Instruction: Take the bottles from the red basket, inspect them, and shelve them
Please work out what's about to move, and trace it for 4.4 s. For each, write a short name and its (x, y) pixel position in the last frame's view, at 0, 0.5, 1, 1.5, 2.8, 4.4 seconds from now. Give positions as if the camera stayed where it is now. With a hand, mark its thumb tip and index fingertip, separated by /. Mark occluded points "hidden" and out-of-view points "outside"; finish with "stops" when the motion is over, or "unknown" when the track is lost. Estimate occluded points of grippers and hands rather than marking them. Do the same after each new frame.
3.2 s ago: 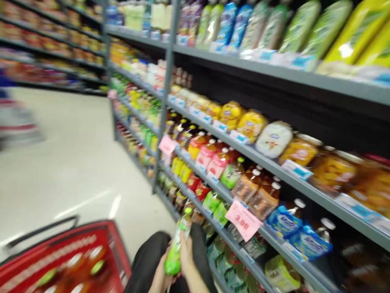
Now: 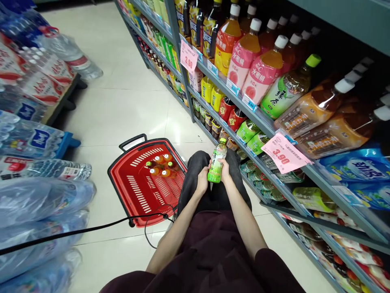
left hand: (207, 168)/(212, 170) (217, 173)/(212, 168) (210, 168)/(218, 170) (214, 171)/(220, 173) (217, 179)/(211, 163) (216, 172)/(217, 172)
right hand: (219, 159)/(213, 158) (229, 153)/(217, 152) (235, 154)/(220, 152) (235, 154)/(221, 151) (231, 153)/(218, 154) (221, 150)/(212, 157)

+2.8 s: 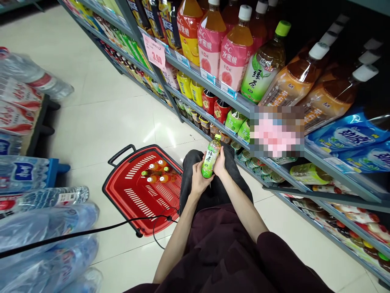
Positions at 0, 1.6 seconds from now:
small green tea bottle with green cap: (211, 157) (208, 165)
left hand: (213, 175)/(204, 161) (210, 169)/(212, 169)
right hand: (222, 146)/(209, 151) (211, 146)/(203, 154)

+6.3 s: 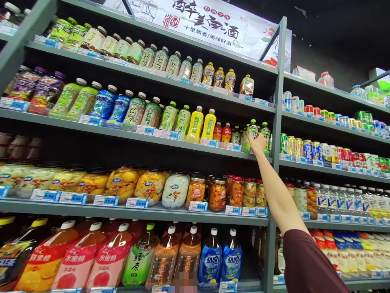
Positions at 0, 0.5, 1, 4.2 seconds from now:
right hand: (250, 136)/(254, 136) (242, 139)/(246, 133) outside outside

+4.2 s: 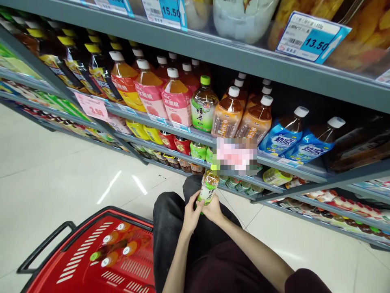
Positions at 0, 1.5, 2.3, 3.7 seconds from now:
small green tea bottle with green cap: (208, 186) (194, 187) (191, 189) (162, 218)
left hand: (204, 201)/(201, 192) (191, 199)/(195, 192) (186, 204)/(187, 197) (170, 208)/(178, 193)
right hand: (196, 203)/(201, 194) (190, 210)/(197, 192) (189, 210)/(198, 190) (188, 217)/(185, 212)

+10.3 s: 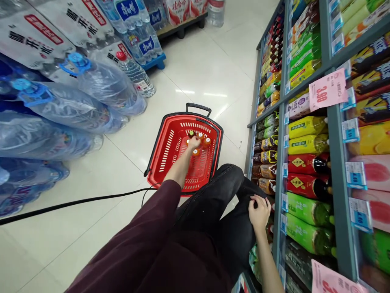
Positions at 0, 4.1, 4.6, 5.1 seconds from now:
small green tea bottle with green cap: (192, 136) (253, 187) (253, 188) (256, 192)
left hand: (201, 142)/(201, 140) (255, 187)/(252, 192) (252, 188)/(249, 194) (257, 198)/(256, 197)
right hand: (254, 201)/(251, 199) (244, 195)/(249, 191) (244, 197)/(249, 195) (252, 196)/(260, 192)

